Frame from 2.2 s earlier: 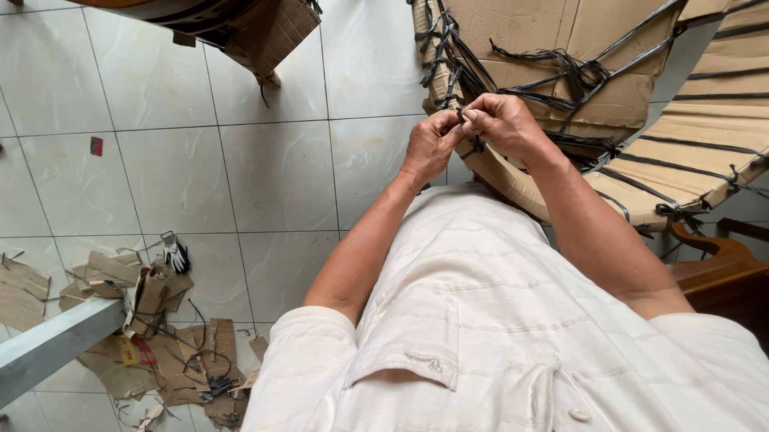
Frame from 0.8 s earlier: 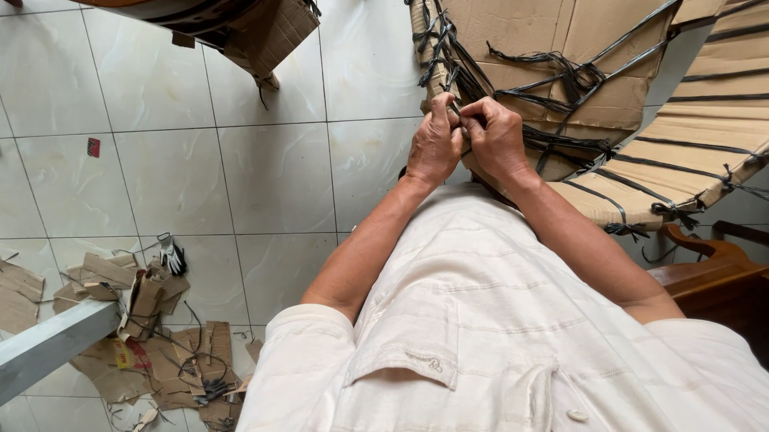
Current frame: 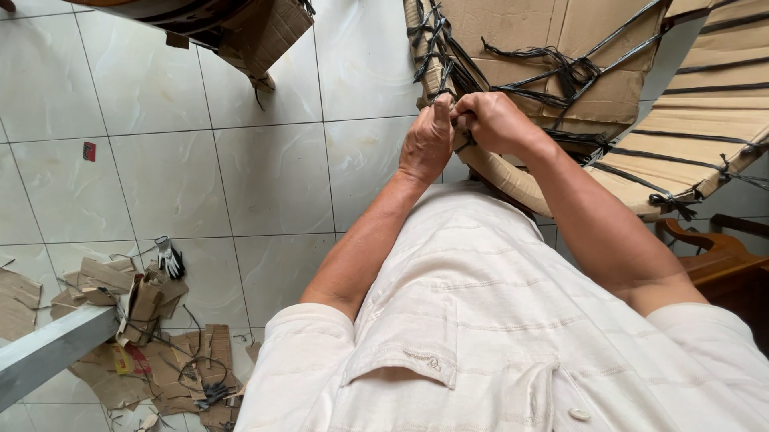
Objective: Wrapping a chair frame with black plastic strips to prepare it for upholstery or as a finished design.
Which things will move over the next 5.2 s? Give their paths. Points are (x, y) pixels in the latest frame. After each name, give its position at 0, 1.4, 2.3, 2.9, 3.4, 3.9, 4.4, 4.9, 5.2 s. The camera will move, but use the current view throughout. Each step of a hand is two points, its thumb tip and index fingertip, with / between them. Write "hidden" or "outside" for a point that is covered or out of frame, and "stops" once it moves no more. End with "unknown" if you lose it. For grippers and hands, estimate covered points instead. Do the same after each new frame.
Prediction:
short black plastic strip: (459, 125) (474, 137) stops
short black plastic strip: hidden hidden hidden hidden (535, 93) (624, 56) (543, 134) (537, 113) (559, 107)
left hand: (443, 123)/(451, 103) (434, 127)/(418, 109) (436, 73)/(407, 62) (437, 73)/(408, 61) (440, 68)/(407, 59) (481, 55)/(429, 43) (472, 106)/(491, 116) (402, 122)/(423, 126) (400, 122)/(414, 125)
right hand: (459, 121)/(456, 119) (514, 121)/(508, 121) (529, 135)/(519, 140) (488, 137)/(474, 126) (540, 97)/(534, 84) (637, 85)/(633, 69) (582, 152)/(576, 149) (675, 89)/(667, 107) (721, 72)/(710, 95)

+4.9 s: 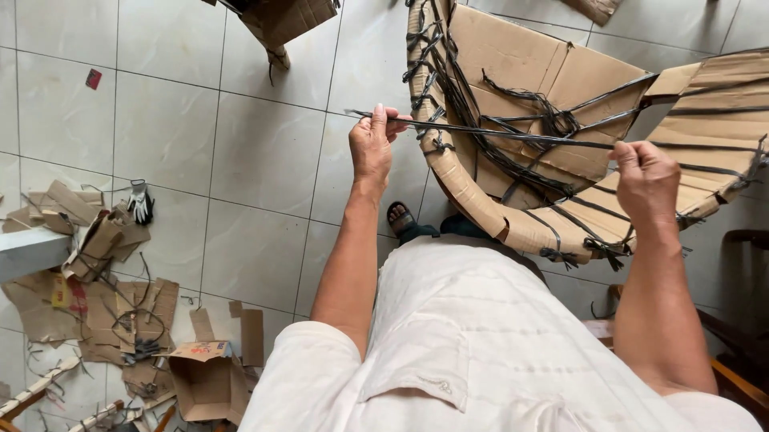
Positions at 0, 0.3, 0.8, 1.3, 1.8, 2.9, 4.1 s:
short black plastic strip: (499, 132) (519, 132) (499, 154) (497, 162) (534, 171) hidden (476, 179)
left hand: (378, 106)/(397, 116) (376, 105)/(390, 113) (504, 146)/(499, 146) (455, 148)/(458, 158) (398, 189)/(407, 195) (442, 172)/(451, 174) (458, 173)/(461, 178)
right hand: (619, 143)/(611, 157) (660, 139)/(649, 157) (502, 161)/(519, 113) (541, 169)/(536, 169) (549, 154)/(546, 151) (470, 186)/(473, 192) (491, 193)/(498, 194)

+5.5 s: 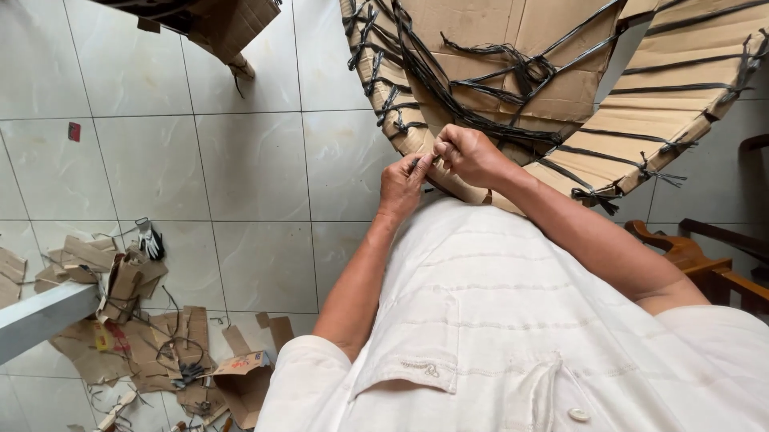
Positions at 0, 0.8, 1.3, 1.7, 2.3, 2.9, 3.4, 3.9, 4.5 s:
short black plastic strip: (427, 158) (426, 157) (405, 157) (407, 163) (414, 166) (420, 167) (433, 160) (428, 152) (425, 153)
left hand: (429, 156)/(434, 160) (421, 156)/(423, 154) (414, 154)/(421, 159) (401, 144)/(411, 160) (399, 152)/(396, 154) (421, 173)/(423, 178) (412, 176)/(418, 180) (432, 159)/(431, 156) (432, 158)/(433, 156)
right hand: (439, 144)/(439, 154) (437, 131)/(436, 139) (424, 163)/(413, 140) (412, 168)/(414, 159) (422, 165)/(424, 173) (421, 163)/(422, 160) (458, 145)/(460, 147) (431, 156)/(435, 155) (430, 153)/(425, 154)

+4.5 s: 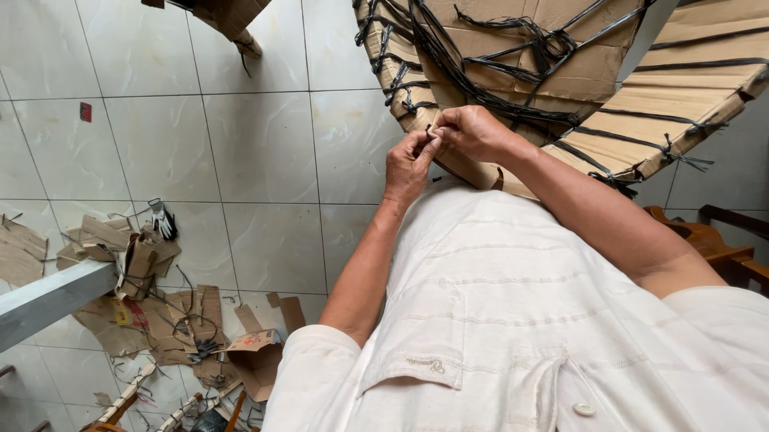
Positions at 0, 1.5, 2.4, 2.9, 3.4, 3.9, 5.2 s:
left hand: (437, 138)/(439, 136) (425, 142)/(421, 133) (427, 147)/(426, 150) (426, 162)/(426, 159) (409, 80)/(365, 78) (401, 84)/(366, 83) (400, 80)/(371, 75)
right hand: (436, 133)/(431, 134) (434, 138)/(434, 138) (437, 138)/(437, 136) (453, 135)/(453, 133) (516, 137)/(511, 148) (483, 130)/(476, 128) (457, 91)/(461, 88)

